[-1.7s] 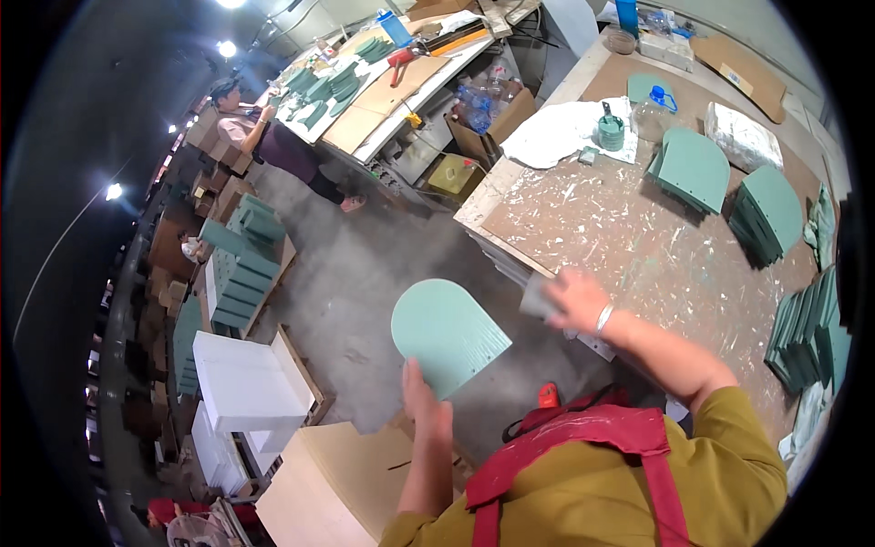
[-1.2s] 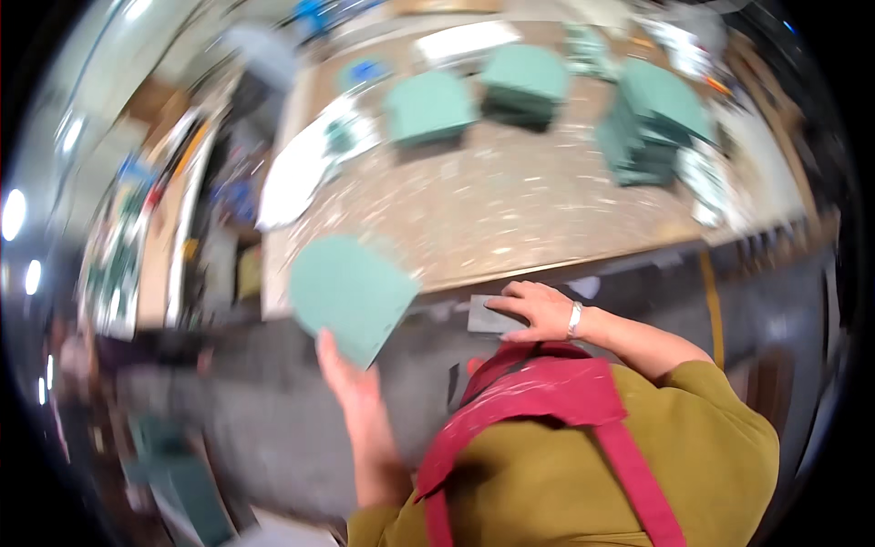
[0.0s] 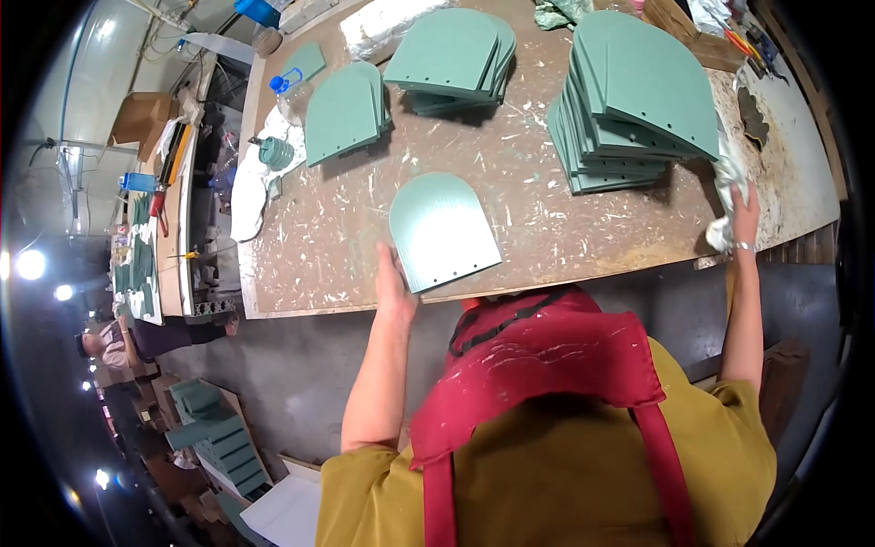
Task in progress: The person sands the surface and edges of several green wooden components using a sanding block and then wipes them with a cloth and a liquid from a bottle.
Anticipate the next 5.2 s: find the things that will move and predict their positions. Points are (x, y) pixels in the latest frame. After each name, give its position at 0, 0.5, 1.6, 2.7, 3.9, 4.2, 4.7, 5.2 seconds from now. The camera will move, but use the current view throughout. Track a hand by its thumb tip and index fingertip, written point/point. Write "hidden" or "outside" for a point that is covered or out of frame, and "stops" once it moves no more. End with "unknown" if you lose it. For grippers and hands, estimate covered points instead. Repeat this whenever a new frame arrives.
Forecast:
green arched wooden panel: (442, 232) (441, 215) (455, 227) (439, 231) (531, 220) (512, 228) (472, 225) (463, 222)
white wiping cloth: (727, 191) (478, 182) (529, 193) (405, 186) (532, 289) (510, 299) (553, 227) (521, 174)
left hand: (384, 244)/(406, 239) (459, 278)/(470, 250) (438, 203)/(431, 165) (395, 203)/(394, 173) (443, 206)/(453, 173) (431, 200)/(449, 191) (429, 212)/(438, 205) (435, 218)/(440, 205)
right hand: (733, 186)/(738, 176) (523, 207)/(529, 178) (556, 233)/(566, 223) (475, 291)/(486, 259) (553, 230)/(557, 221) (545, 246)/(540, 235) (573, 229)/(574, 231) (493, 224)/(520, 203)

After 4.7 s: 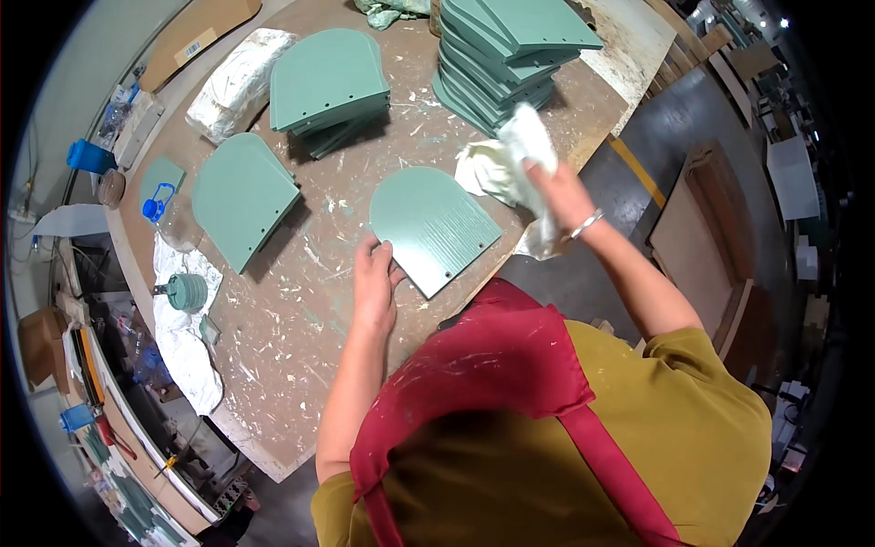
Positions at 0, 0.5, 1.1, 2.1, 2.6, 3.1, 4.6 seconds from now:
green arched wooden panel: (431, 228) (417, 233) (424, 244) (408, 235) (405, 222) (368, 220) (414, 227)
white wiping cloth: (517, 171) (454, 150) (402, 199) (478, 171) (490, 172) (421, 207) (519, 200)
left hand: (386, 243)/(385, 234) (393, 246)/(385, 234) (388, 253)/(377, 241) (454, 218)/(433, 208) (466, 240)/(462, 241) (433, 262)/(431, 236) (292, 215)/(262, 180)
right hand: (523, 168)/(517, 173) (453, 211)/(459, 181) (437, 200)/(426, 177) (493, 207)/(501, 186) (497, 186)/(504, 175) (462, 250)/(453, 231) (540, 194)/(515, 184)

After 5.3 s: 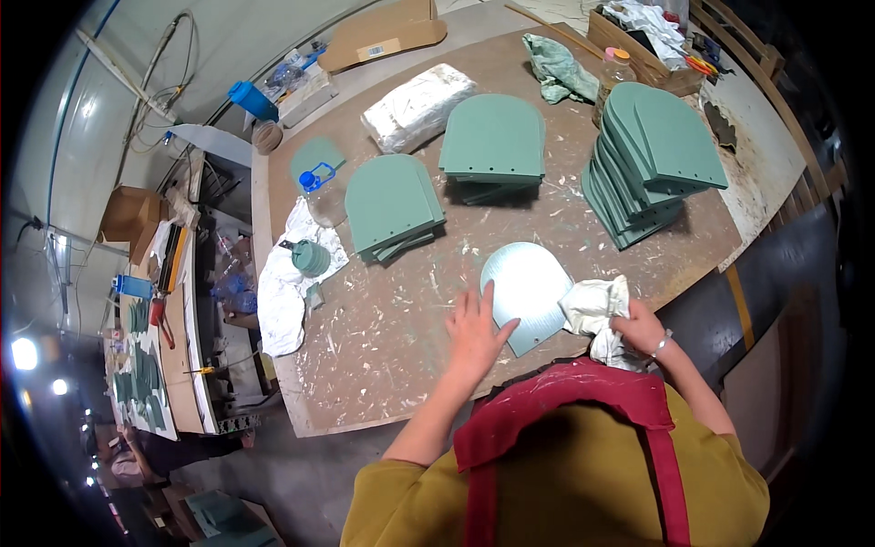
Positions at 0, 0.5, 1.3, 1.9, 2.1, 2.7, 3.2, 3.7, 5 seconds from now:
green arched wooden panel: (528, 294) (537, 281) (482, 134) (492, 130) stops
white wiping cloth: (602, 317) (594, 313) (628, 291) (577, 264) (587, 285) (623, 285) (616, 295) (631, 281) (587, 292)
bottle with orange cap: (614, 77) (614, 77) (614, 77) (614, 77) (614, 77) (605, 75) (580, 47) (539, 219) (519, 311)
left hand: (514, 323)/(488, 284) (509, 290)/(474, 258) (439, 126)/(429, 101) (574, 232)/(567, 233) (603, 207)/(602, 215) (588, 91)/(579, 69) (579, 62)/(562, 41) (530, 246)/(508, 192) (531, 329)/(547, 292)
right hand: (614, 324)/(604, 312) (601, 322)/(589, 307) (641, 292)/(629, 280) (638, 278)/(645, 236) (591, 293)/(574, 278) (632, 299)/(614, 285) (632, 299)/(609, 299) (651, 271)/(640, 253) (610, 282)/(589, 268)

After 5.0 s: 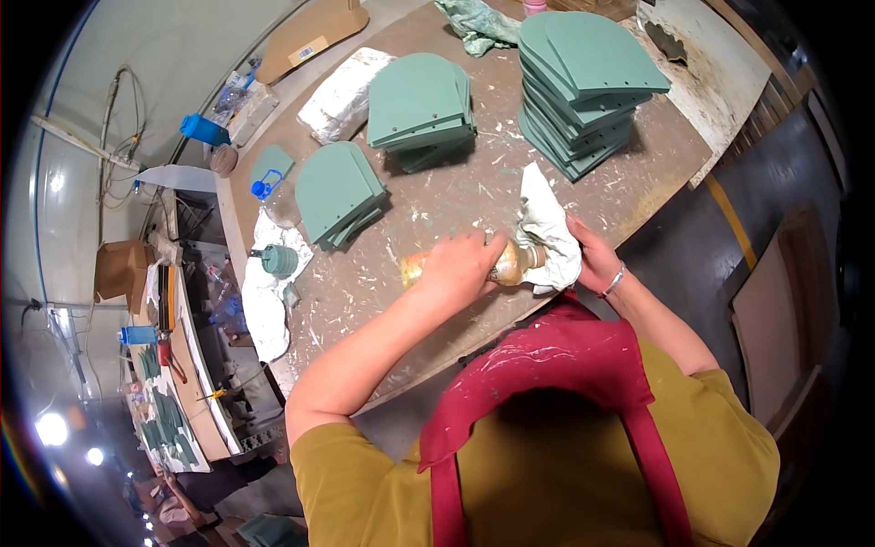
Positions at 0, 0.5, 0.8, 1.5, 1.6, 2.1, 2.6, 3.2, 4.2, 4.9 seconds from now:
white wiping cloth: (547, 232) (543, 240) (541, 239) (541, 241) (540, 241) (543, 242) (539, 223) (547, 224) (427, 202) (460, 248)
bottle with orange cap: (472, 264) (451, 256) (465, 259) (460, 245) (449, 253) (437, 255) (482, 246) (447, 9) (500, 37) (500, 37)
small stack of green arched panels: (340, 196) (340, 196) (340, 196) (340, 196) (340, 196) (340, 196) (340, 196) (340, 196) (343, 195) (376, 232)
green arched wooden panel: (335, 189) (335, 189) (335, 189) (335, 189) (335, 189) (335, 189) (335, 189) hidden (334, 186) (380, 230)
left hand: (492, 281)/(498, 239) (462, 277)/(473, 235) (476, 282)/(491, 239) (472, 271)/(488, 228) (462, 274)/(477, 236) (451, 277)/(465, 233) (486, 277)/(475, 223) (463, 8)/outside (296, 203)/(308, 213) (357, 231)/(348, 233)
right hand: (568, 217)/(544, 208) (565, 222)/(540, 214) (562, 224)/(540, 215) (563, 223)/(537, 222) (563, 224)/(536, 222) (564, 221)/(536, 220) (560, 203)/(525, 203) (574, 205)/(538, 205) (431, 173)/(413, 185) (455, 223)/(440, 241)

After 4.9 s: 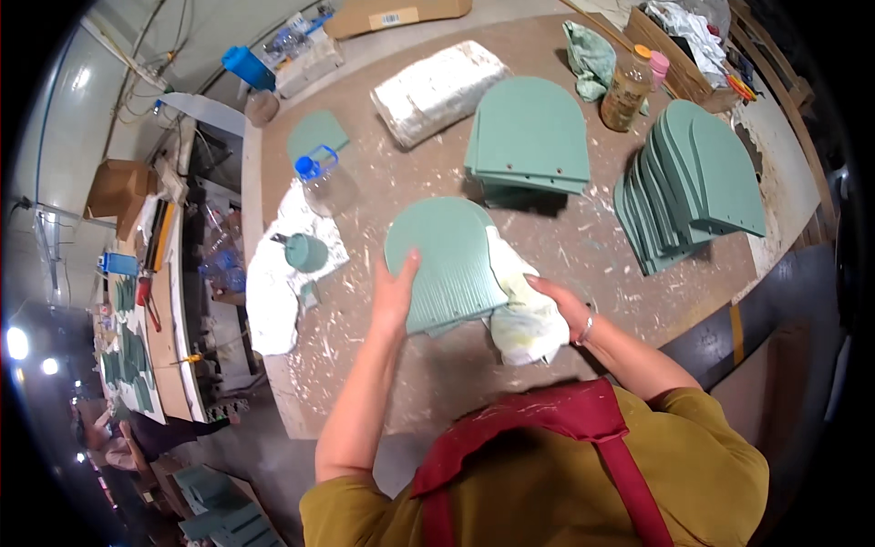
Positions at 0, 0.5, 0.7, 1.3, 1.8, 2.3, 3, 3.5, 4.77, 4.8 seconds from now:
white wiping cloth: (524, 308) (542, 311) (510, 237) (498, 230) (563, 351) (509, 310) (421, 328) (415, 291) (495, 227) (510, 215)
small stack of green arched panels: (446, 268) (497, 373) stops
green arched wooden panel: (443, 261) (484, 308) (490, 310) (492, 310) (490, 305) (478, 298) (481, 267) (490, 241) (480, 274) (482, 273)
left hand: (416, 254)/(398, 245) (459, 265)/(445, 236) (461, 264)/(451, 238) (456, 262)/(449, 246) (456, 259)/(449, 243) (455, 260)/(447, 248) (543, 350)/(533, 309) (523, 338)/(528, 298) (438, 287)/(422, 264) (438, 288)/(420, 264)
right hand: (528, 282)/(501, 290) (554, 335)/(547, 298) (515, 254)/(512, 237) (492, 251)/(498, 236) (568, 376)/(557, 365) (507, 338)/(495, 328) (442, 374)/(427, 371) (417, 339)/(408, 325) (502, 263)/(494, 240) (515, 237)/(510, 219)

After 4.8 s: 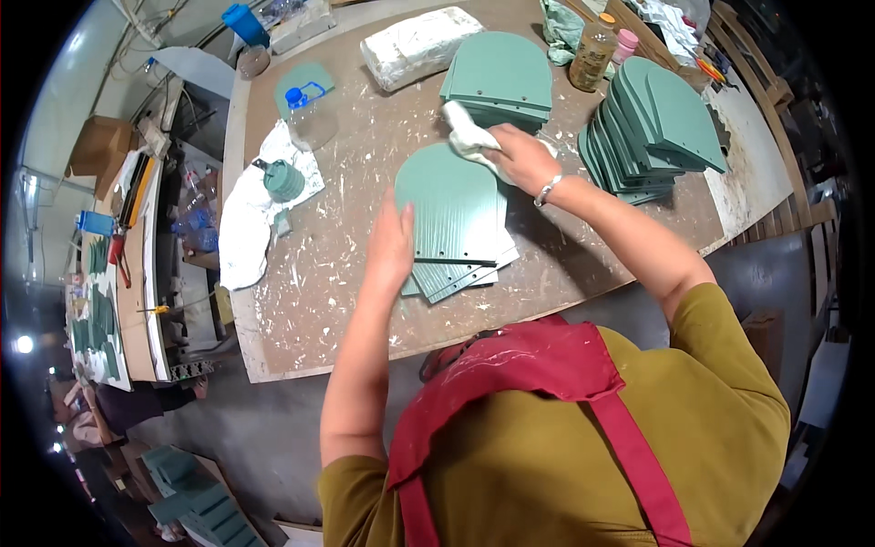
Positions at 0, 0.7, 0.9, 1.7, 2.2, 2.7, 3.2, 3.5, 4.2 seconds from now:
white wiping cloth: (476, 139) (526, 198) (543, 145) (476, 148) (381, 136) (437, 183) (492, 132) (544, 190) (452, 166)
green arched wooden panel: (448, 205) (484, 211) (449, 201) (444, 114) (575, 236) (343, 174) (297, 231) (341, 292) (330, 297)
green arched wooden panel: hidden hidden (451, 209) (451, 209) (451, 209) (451, 209) (451, 209) (451, 209) (442, 224)
left hand: (406, 208)/(389, 190) (468, 275)/(471, 232) (398, 222)/(386, 206) (335, 171)/(330, 151) (422, 192)/(406, 169) (300, 196)/(295, 179) (255, 260)/(256, 245) (312, 297)/(302, 292) (430, 241)/(388, 220)
right hand: (479, 157)/(476, 146) (534, 179)/(515, 180) (554, 138)/(533, 131) (471, 131)/(450, 130) (418, 163)/(379, 113) (423, 172)/(414, 169) (487, 147)/(482, 122) (545, 182)/(538, 178) (430, 207)/(419, 188)

